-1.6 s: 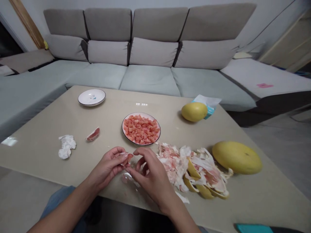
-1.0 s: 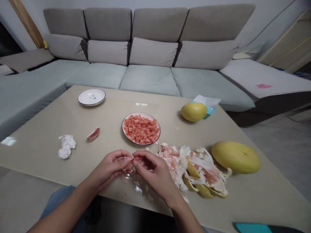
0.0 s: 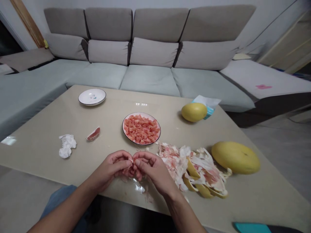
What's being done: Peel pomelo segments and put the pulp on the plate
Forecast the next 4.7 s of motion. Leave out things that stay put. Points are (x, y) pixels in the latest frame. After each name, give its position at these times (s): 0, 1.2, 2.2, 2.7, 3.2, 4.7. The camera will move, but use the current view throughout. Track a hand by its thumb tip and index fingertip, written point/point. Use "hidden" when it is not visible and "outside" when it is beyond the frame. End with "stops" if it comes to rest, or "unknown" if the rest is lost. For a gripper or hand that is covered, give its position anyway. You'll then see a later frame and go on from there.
pink pomelo segment piece: (131, 168) (130, 163) (130, 154) (129, 153) (128, 155) (129, 156)
left hand: (133, 162)/(133, 163) (132, 155)/(131, 158) (131, 155)/(129, 150) (129, 154)/(129, 148) (132, 159)/(127, 152) (133, 160)/(132, 153)
right hand: (134, 160)/(132, 159) (150, 143)/(150, 133) (133, 158)/(131, 156) (136, 158)/(132, 155) (137, 159)/(133, 159) (143, 157)/(140, 163)

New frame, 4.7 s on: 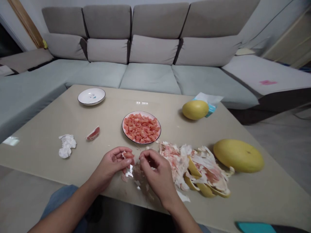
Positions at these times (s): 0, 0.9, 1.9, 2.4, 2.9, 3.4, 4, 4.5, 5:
left hand: (133, 160)/(132, 152) (131, 159)/(130, 160) (129, 161)/(133, 163) (128, 156)/(128, 154) (128, 157)/(128, 152) (127, 154)/(127, 148) (124, 151)/(124, 140) (132, 159)/(132, 155) (130, 156)/(129, 154)
right hand: (142, 157)/(140, 162) (134, 161)/(133, 167) (132, 166)/(135, 169) (134, 164)/(135, 167) (131, 161)/(130, 164) (132, 163)/(134, 170) (132, 163)/(132, 163) (134, 157)/(134, 158) (138, 156)/(137, 151)

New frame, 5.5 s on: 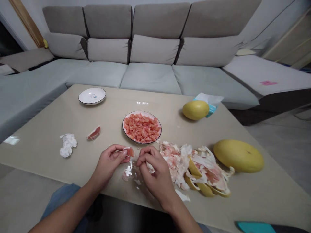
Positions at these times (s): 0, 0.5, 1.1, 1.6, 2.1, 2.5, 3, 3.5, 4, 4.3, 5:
pink pomelo segment piece: (130, 152) (128, 151) (131, 158) (132, 159) (131, 160) (130, 158) (130, 157) (132, 158) (129, 155) (131, 158) (128, 160)
left hand: (129, 151)/(128, 150) (127, 149)/(127, 149) (132, 156)/(132, 155) (133, 159)/(131, 157) (134, 157)/(131, 156) (130, 154)/(129, 154) (130, 154)/(129, 153) (129, 154)/(129, 154) (127, 151)/(128, 149) (130, 157)/(130, 153) (130, 155)/(129, 155)
right hand: (143, 161)/(137, 167) (139, 167)/(134, 167) (134, 159)/(132, 157) (133, 160)/(133, 159) (134, 157)/(134, 158) (134, 158)/(133, 158) (133, 160)/(136, 158) (136, 159)/(139, 156) (138, 156)/(137, 152) (136, 160)/(136, 154) (137, 157)/(137, 153)

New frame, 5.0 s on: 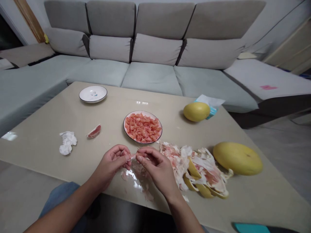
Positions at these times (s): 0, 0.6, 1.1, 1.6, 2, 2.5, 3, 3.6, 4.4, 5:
left hand: (131, 155)/(130, 155) (128, 155)/(127, 156) (134, 158)/(132, 157) (135, 159)/(130, 162) (135, 159)/(132, 161) (135, 160)/(132, 162) (133, 157)/(131, 157) (131, 161)/(134, 162) (129, 162)/(133, 163) (133, 158)/(133, 161)
right hand: (138, 156)/(139, 153) (143, 151)/(144, 150) (137, 157)/(138, 153) (138, 159)/(137, 158) (138, 157)/(136, 156) (143, 152)/(143, 151) (142, 153)/(139, 149) (135, 165)/(134, 157) (135, 165)/(134, 162) (138, 161)/(134, 160)

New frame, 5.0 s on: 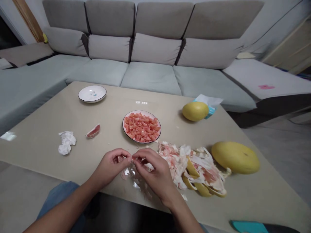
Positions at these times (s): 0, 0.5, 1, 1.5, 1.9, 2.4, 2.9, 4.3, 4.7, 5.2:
left hand: (132, 158)/(132, 160) (129, 157)/(131, 159) (129, 160)/(133, 161) (130, 160)/(133, 161) (133, 160)/(133, 163) (132, 157)/(131, 160) (133, 159)/(132, 163) (136, 164)/(139, 164) (135, 165)/(141, 163) (137, 159)/(139, 160)
right hand: (137, 160)/(132, 159) (135, 160)/(135, 160) (135, 161)/(132, 158) (132, 161)/(132, 160) (134, 163)/(135, 163) (136, 158)/(133, 157) (132, 166)/(135, 168) (155, 135)/(149, 127) (146, 137)/(142, 131) (145, 135)/(142, 134)

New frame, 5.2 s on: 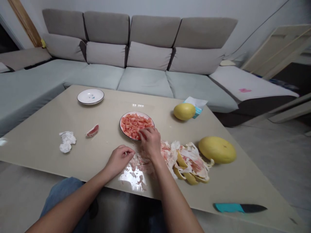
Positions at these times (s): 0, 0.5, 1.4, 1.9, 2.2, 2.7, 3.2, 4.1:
pink pomelo segment piece: (131, 153) (128, 139) (129, 151) (130, 150) (132, 149) (127, 145) (126, 141) (129, 119)
left hand: (134, 153)/(135, 154) (130, 142)/(129, 136) (130, 153)/(130, 148) (130, 152)/(131, 147) (130, 150)/(132, 145) (127, 145)/(126, 145) (129, 141)/(127, 141) (129, 121)/(131, 119)
right hand: (140, 132)/(138, 132) (130, 138)/(128, 139) (134, 151)/(129, 151) (140, 148)/(136, 149) (142, 149)/(143, 158) (149, 151)/(140, 141) (141, 157)/(135, 149) (137, 155)/(134, 154)

